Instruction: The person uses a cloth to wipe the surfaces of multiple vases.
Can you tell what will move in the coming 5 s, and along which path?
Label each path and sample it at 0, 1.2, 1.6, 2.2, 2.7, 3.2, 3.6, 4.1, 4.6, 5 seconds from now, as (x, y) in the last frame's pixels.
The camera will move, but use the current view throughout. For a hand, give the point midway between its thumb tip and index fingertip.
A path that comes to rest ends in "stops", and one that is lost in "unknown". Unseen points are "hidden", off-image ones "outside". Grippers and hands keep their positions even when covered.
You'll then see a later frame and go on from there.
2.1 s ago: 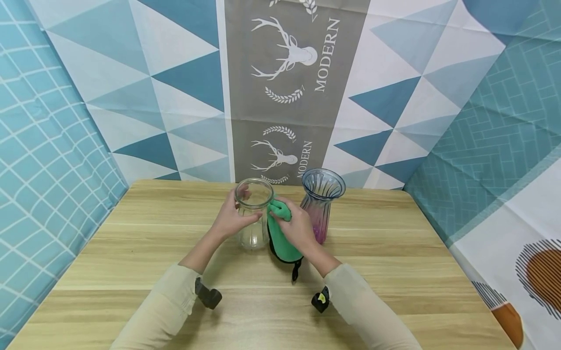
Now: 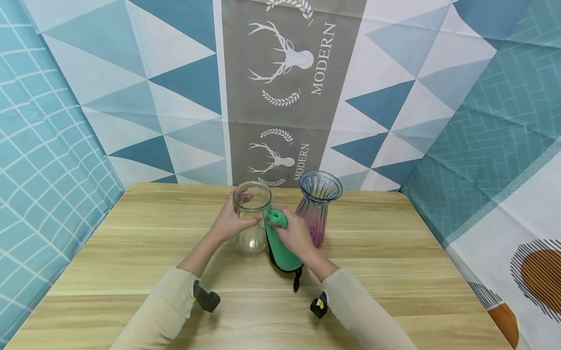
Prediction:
green cloth with black trim: (281, 244) (280, 241) (281, 245) (282, 244) (282, 239) (280, 239) (282, 246) (285, 246) (293, 245) (300, 243)
left hand: (249, 203) (244, 200) (245, 200) (249, 202) (247, 201) (246, 201) (246, 201) (243, 204) (236, 215) (237, 223)
right hand: (264, 216) (265, 212) (264, 217) (266, 216) (267, 210) (265, 210) (265, 218) (268, 217) (277, 216) (286, 214)

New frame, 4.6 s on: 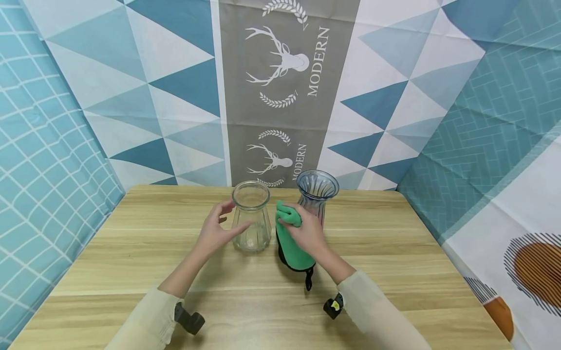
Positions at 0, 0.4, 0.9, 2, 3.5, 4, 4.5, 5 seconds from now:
green cloth with black trim: (291, 242) (298, 240) (308, 241) (339, 243) (339, 236) (336, 237) stops
left hand: (235, 214) (236, 222) (243, 229) (272, 231) (293, 210) (300, 205) stops
right hand: (275, 214) (284, 212) (293, 213) (329, 216) (332, 205) (330, 206) (327, 206) (325, 209)

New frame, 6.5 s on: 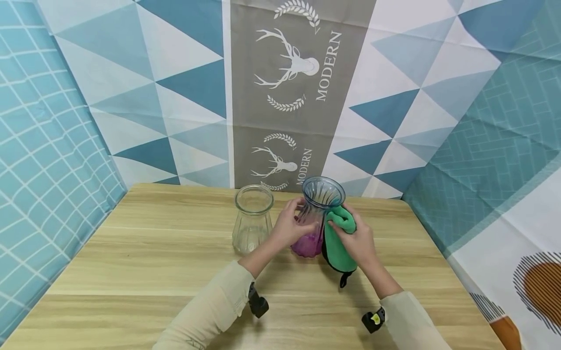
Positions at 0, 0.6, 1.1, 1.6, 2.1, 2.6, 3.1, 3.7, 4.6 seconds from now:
right hand: (333, 214) (328, 227) (333, 224) (335, 213) (330, 221) (329, 229) (329, 230) (333, 219) (329, 230)

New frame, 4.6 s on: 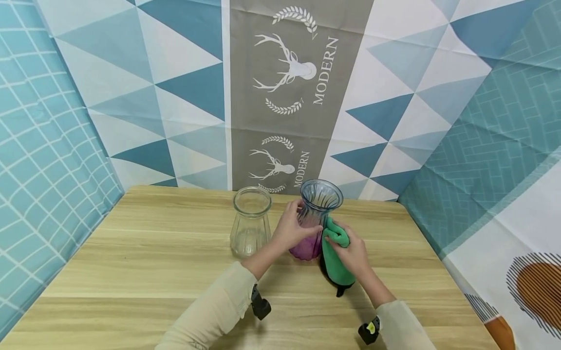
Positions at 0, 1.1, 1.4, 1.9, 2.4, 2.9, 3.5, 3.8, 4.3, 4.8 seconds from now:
green cloth with black trim: (335, 255) (334, 258) (336, 257) (342, 246) (339, 243) (337, 248) (336, 255) (336, 256) (336, 256) (339, 251)
right hand: (326, 231) (324, 236) (327, 234) (335, 222) (331, 219) (327, 226) (326, 235) (325, 236) (325, 235) (328, 229)

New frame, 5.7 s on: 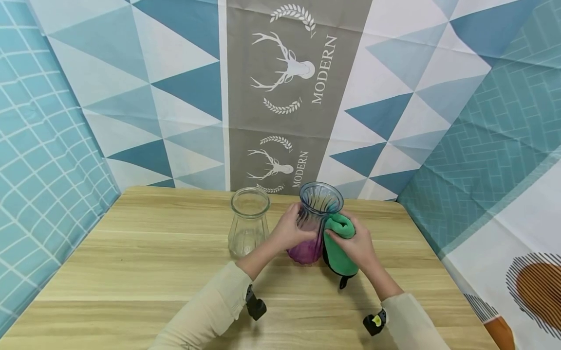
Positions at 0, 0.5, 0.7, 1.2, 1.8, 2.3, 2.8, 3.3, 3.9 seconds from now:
right hand: (329, 224) (326, 233) (325, 236) (326, 235) (330, 223) (329, 222) (328, 227) (325, 235) (325, 238)

